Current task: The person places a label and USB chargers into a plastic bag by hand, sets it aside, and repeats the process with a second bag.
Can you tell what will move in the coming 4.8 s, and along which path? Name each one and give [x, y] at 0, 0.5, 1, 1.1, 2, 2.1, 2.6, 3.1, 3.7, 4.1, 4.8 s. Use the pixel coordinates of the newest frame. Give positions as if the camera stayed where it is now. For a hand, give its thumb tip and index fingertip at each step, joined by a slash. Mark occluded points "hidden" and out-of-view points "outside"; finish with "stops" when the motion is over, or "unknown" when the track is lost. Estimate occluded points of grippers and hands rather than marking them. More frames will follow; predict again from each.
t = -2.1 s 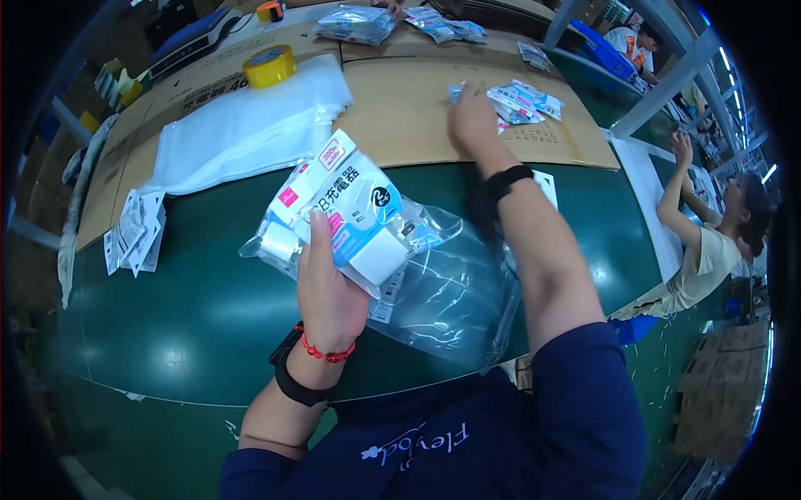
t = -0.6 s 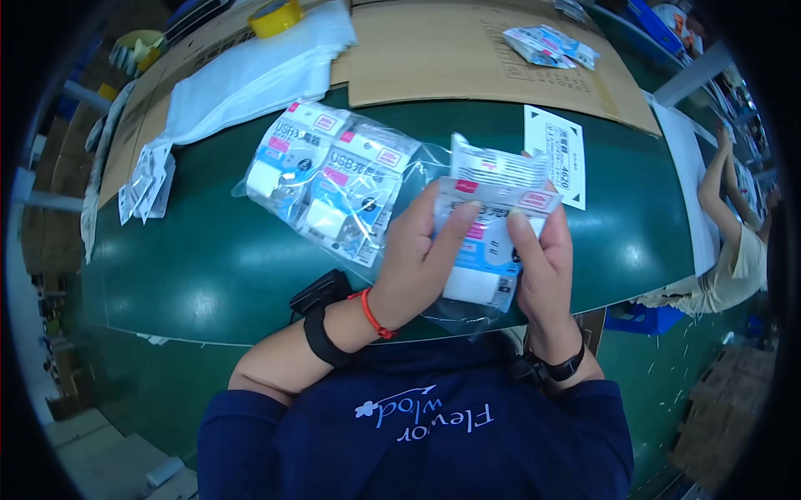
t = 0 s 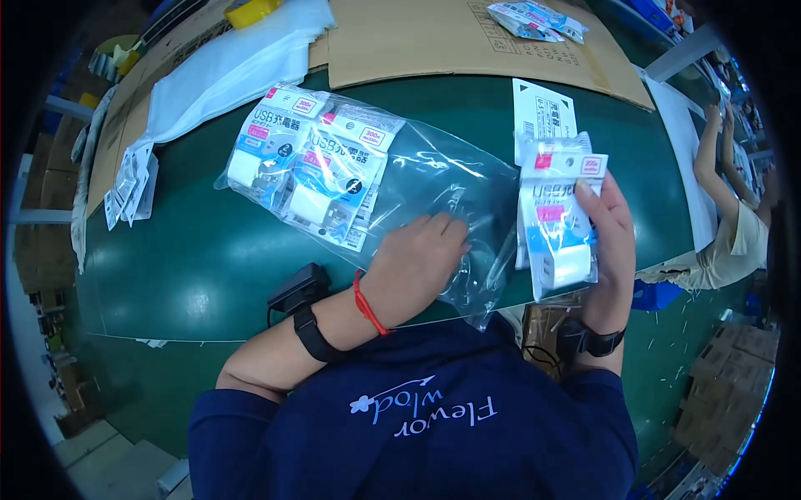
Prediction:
clear plastic bag of chargers: [376, 194] [380, 187] [366, 194] [360, 190] [366, 196] [366, 195] [374, 192] [372, 190] [369, 191] [348, 188] [410, 187]
stack of packaged USB chargers: [559, 215] [519, 251] [431, 225] [434, 224] [437, 214] [435, 213] [402, 198] [373, 187] [360, 185] [361, 183] [379, 157]
left hand: [466, 248]/[458, 237] [476, 246]/[476, 240] [489, 278]/[498, 266] [487, 281]/[493, 264] [477, 292]/[472, 257] [470, 287]/[469, 267] [471, 298]/[485, 277] [484, 309]/[500, 286] [503, 321]/[513, 307] [483, 310]/[485, 250] [377, 199]/[372, 128]
right hand: [583, 185]/[571, 159] [513, 231]/[497, 201] [457, 225]/[440, 183] [458, 215]/[440, 180] [455, 201]/[441, 173] [454, 197]/[439, 171] [437, 190]/[431, 175] [423, 185]/[408, 192] [408, 188]/[401, 198] [407, 190]/[405, 197] [584, 401]/[540, 407]

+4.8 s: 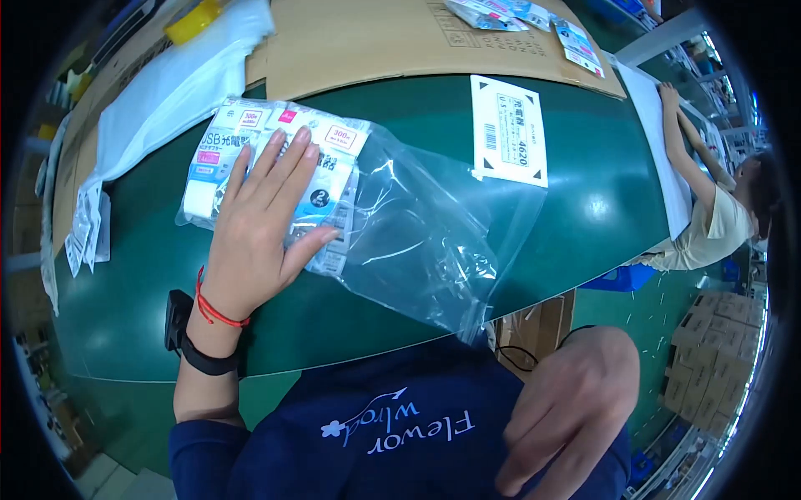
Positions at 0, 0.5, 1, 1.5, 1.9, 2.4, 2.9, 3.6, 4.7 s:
clear plastic bag of chargers: [357, 210] [357, 210] [357, 210] [357, 210] [357, 210] [357, 210] [357, 210] [357, 210] [331, 207]
white printed DAISO label: [509, 130] [509, 130] [496, 126] [494, 124] [583, 8] [290, 189] [297, 161] [565, 265] [348, 176]
left hand: [330, 228]/[317, 151] [346, 240]/[328, 157] [346, 249]/[327, 162] [345, 232]/[330, 157] [341, 225]/[327, 152] [220, 179]/[258, 135] [213, 183]/[241, 143] [148, 191]/[153, 161] [194, 180]/[196, 159]
right hand: [555, 444]/[510, 457] [529, 158]/[534, 148] [502, 167]/[496, 140] [509, 151]/[504, 132] [629, 27]/[618, 21] [404, 223]/[378, 217] [408, 166]/[405, 160] [611, 274]/[605, 266] [432, 202]/[427, 202]

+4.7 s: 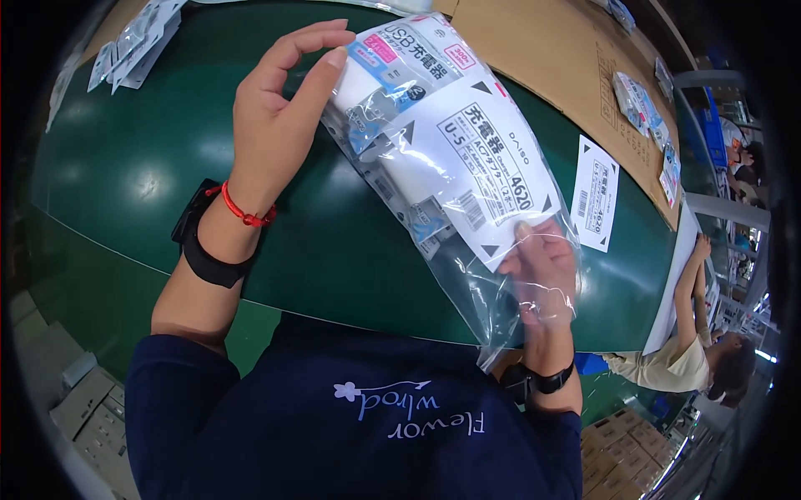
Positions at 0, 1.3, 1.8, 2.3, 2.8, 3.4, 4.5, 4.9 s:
clear plastic bag of chargers: [453, 181] [455, 167] [464, 153] [451, 185] [456, 175] stops
white printed DAISO label: [476, 162] [438, 107] [442, 87] [446, 101] stops
left hand: [338, 58]/[350, 40] [339, 58]/[359, 43] [340, 48]/[356, 33] [277, 177]/[272, 121] [284, 281]/[292, 217] [284, 283]/[297, 218] unknown
right hand: [523, 228]/[516, 224] [511, 186]/[515, 187] [515, 165]/[517, 178] [521, 289]/[526, 293] [528, 317]/[560, 288] stops

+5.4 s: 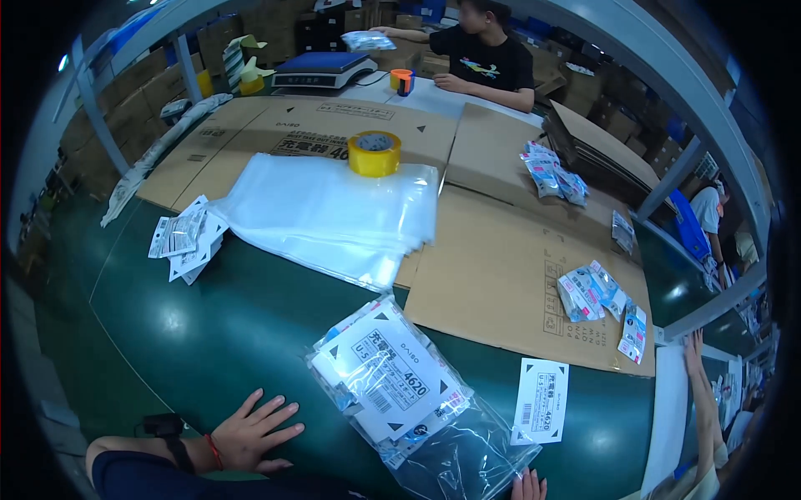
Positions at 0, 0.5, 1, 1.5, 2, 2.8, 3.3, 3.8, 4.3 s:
clear plastic bag of chargers: [419, 403] [419, 403] [419, 403] [419, 403] [419, 403] [428, 413] [430, 418] [436, 427] [431, 423]
left hand: [289, 466]/[302, 428] [292, 468]/[304, 430] [290, 468]/[302, 430] [293, 459]/[305, 421] [318, 464]/[322, 430] outside outside outside outside
right hand: [491, 499]/[519, 474] outside/[522, 474] outside/[522, 474] [499, 495]/[521, 472] [507, 486]/[521, 470] outside outside outside [503, 493]/[514, 490]

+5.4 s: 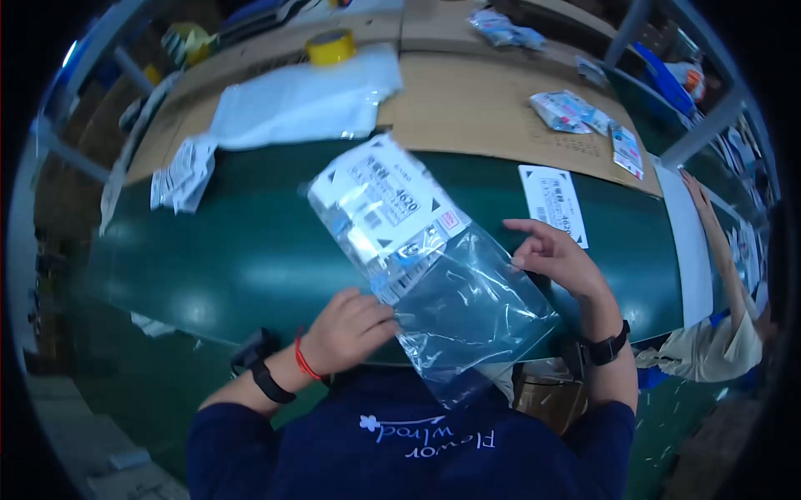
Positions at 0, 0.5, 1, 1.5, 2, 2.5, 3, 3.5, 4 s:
clear plastic bag of chargers: [423, 262] [410, 259] [390, 213] [382, 201] [386, 182] [386, 184] [391, 186] [384, 190] [390, 195]
white printed DAISO label: [379, 197] [386, 195] [388, 188] [382, 183] [388, 171] [390, 176] [396, 173] [377, 178] [382, 176]
left hand: [386, 335]/[392, 325] [393, 318]/[403, 297] [371, 256]/[381, 250] [316, 146]/[331, 143] [330, 126]/[343, 127] [336, 139]/[337, 129] [325, 147]/[326, 135] [341, 146]/[346, 133] [329, 135]/[353, 146]
right hand: [519, 266]/[507, 233] [488, 282]/[465, 250] [462, 242]/[445, 246] [446, 132]/[435, 143] [446, 120]/[436, 137] [438, 138]/[446, 149] [449, 118]/[446, 113] [382, 145]/[377, 131] [417, 144]/[442, 120]

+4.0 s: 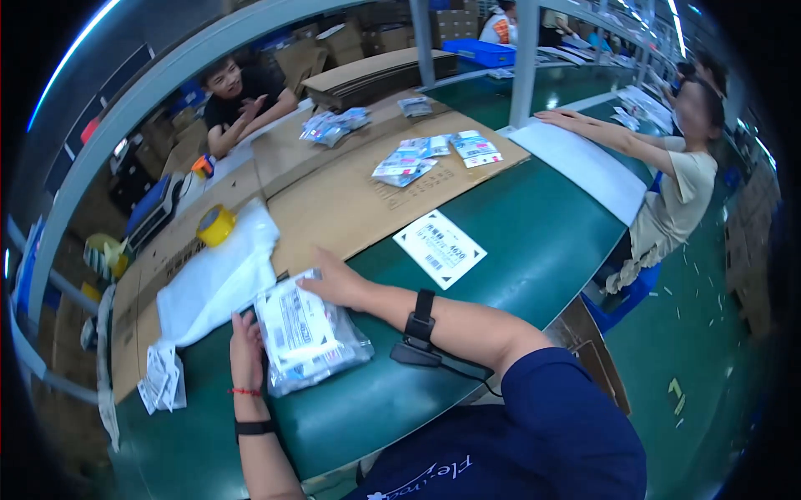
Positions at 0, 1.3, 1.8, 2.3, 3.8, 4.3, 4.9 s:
clear plastic bag of chargers: [307, 335] [314, 333] [262, 268] [272, 173] stops
white printed DAISO label: [298, 320] [323, 329] [244, 263] hidden hidden hidden hidden
left hand: [238, 313]/[262, 310] [286, 331]/[293, 310] [216, 275]/[231, 262] [252, 187]/[251, 197] unknown
right hand: [303, 282]/[312, 247] [319, 299]/[309, 281] [324, 275]/[318, 274] [318, 290]/[309, 288] [332, 290]/[317, 282] stops

